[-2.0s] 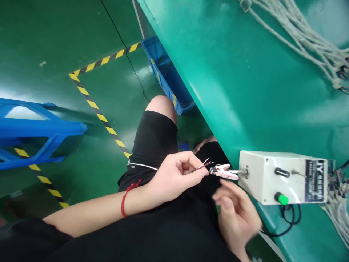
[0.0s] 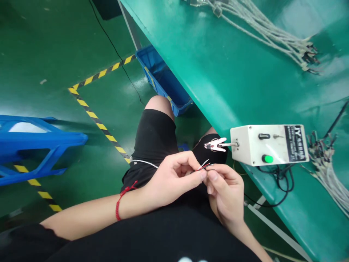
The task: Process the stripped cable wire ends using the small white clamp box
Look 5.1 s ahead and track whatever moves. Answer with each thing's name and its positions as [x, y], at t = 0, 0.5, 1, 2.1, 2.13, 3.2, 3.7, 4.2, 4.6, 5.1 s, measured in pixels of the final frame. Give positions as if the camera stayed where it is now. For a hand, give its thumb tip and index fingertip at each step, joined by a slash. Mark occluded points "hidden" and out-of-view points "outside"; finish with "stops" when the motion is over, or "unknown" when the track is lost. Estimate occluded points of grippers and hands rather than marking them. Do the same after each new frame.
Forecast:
white cable with stripped wire ends: [156, 166] [154, 164] [150, 159] [151, 155] [151, 155] [157, 149] [157, 148] [157, 149] [158, 152] [155, 152]
left hand: [211, 179]/[200, 176] [207, 173]/[208, 177] [201, 161]/[201, 162] [198, 150]/[196, 152] [198, 149]/[196, 151] [203, 145]/[200, 145] [202, 145]/[199, 145] [202, 147]/[200, 149] [202, 148]/[199, 150] [199, 148]/[195, 151]
right hand: [208, 171]/[208, 169] [208, 163]/[206, 164] [205, 162]/[206, 158] [205, 155]/[201, 154] [206, 154]/[202, 154] [227, 145]/[219, 143] [228, 146]/[219, 143] [222, 170]/[218, 163] [254, 169]/[275, 162] [235, 175]/[247, 164]

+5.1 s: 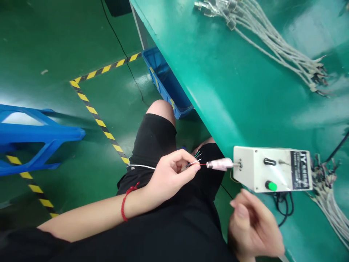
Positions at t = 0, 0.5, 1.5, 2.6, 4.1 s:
left hand: [200, 167]/[195, 168] [204, 185]/[201, 186] [202, 164]/[200, 163] [204, 166]/[202, 165] [206, 183]/[204, 182]
right hand: [235, 198]/[249, 189] [207, 183]/[207, 183] [228, 167]/[220, 157] [227, 169]/[216, 158] [209, 186]/[211, 181]

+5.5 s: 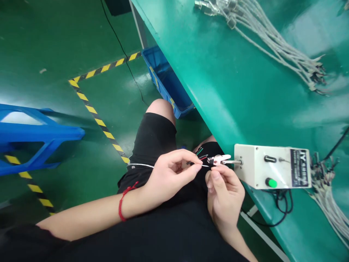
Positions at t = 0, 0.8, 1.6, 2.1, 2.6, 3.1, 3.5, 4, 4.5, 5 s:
white cable with stripped wire ends: [153, 167] [157, 162] [159, 163] [159, 165] [152, 167] [154, 173] [155, 171] [156, 164] [159, 162] [160, 163]
left hand: [201, 167]/[202, 165] [206, 160]/[206, 157] [208, 162]/[207, 162] [206, 163]/[205, 162] [199, 165]/[197, 164] [205, 185]/[206, 185] [204, 180]/[205, 179] [202, 159]/[201, 158] [208, 160]/[206, 158] [208, 160]/[207, 159]
right hand: [212, 174]/[212, 171] [229, 162]/[221, 154] [227, 169]/[215, 160] [264, 193]/[277, 185] [226, 190]/[226, 182] [209, 183]/[210, 183] [219, 173]/[212, 174] [230, 162]/[221, 153] stops

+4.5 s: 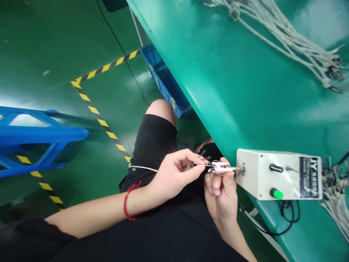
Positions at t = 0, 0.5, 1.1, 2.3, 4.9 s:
white cable with stripped wire ends: [155, 171] [156, 171] [156, 171] [153, 180] hidden
left hand: [207, 168]/[206, 166] [207, 168]/[207, 168] [208, 170]/[207, 168] [204, 188]/[204, 188] unknown
right hand: [230, 169]/[222, 160] [229, 169]/[223, 160] [254, 202]/[267, 195] [206, 186]/[206, 183] [334, 212]/[337, 209]

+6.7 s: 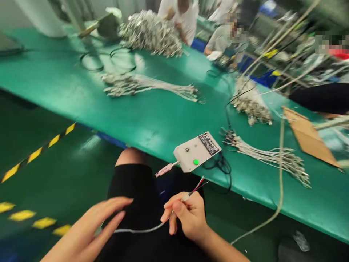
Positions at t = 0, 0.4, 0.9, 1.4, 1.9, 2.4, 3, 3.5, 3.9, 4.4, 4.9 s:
white cable with stripped wire ends: [154, 229] [140, 229] [111, 223] [108, 220] [113, 218] [109, 216] [111, 214] [114, 212] stops
left hand: [123, 219]/[130, 203] [170, 195]/[175, 188] [153, 186]/[159, 188] [152, 184]/[153, 194] [153, 184]/[153, 187] [149, 179]/[150, 182] [148, 177]/[148, 181] [150, 176]/[149, 182] [150, 176]/[148, 182] [151, 176]/[149, 182] [152, 178]/[150, 184]
right hand: [174, 203]/[164, 208] [161, 205]/[158, 225] [147, 201]/[151, 214] [157, 184]/[157, 181] [160, 182]/[160, 181] [166, 171]/[161, 179] [170, 166]/[165, 164] [169, 165]/[167, 165] [169, 166]/[167, 166] [171, 167]/[167, 165] [188, 179]/[192, 167]

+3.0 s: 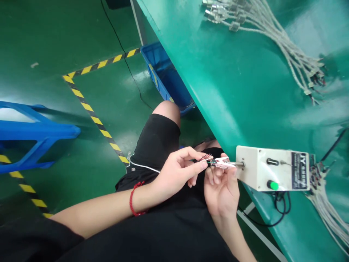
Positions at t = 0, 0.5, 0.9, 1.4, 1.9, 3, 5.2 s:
left hand: [209, 163]/[202, 165] [209, 163]/[201, 165] [210, 163]/[201, 165] [210, 163]/[202, 166] [210, 166]/[201, 167] [207, 176]/[199, 176] [211, 168]/[205, 163]
right hand: [233, 165]/[223, 156] [234, 164]/[224, 159] [234, 166]/[224, 160] [234, 167]/[222, 158] [244, 195]/[259, 187] [209, 185]/[208, 175] [220, 165]/[207, 169]

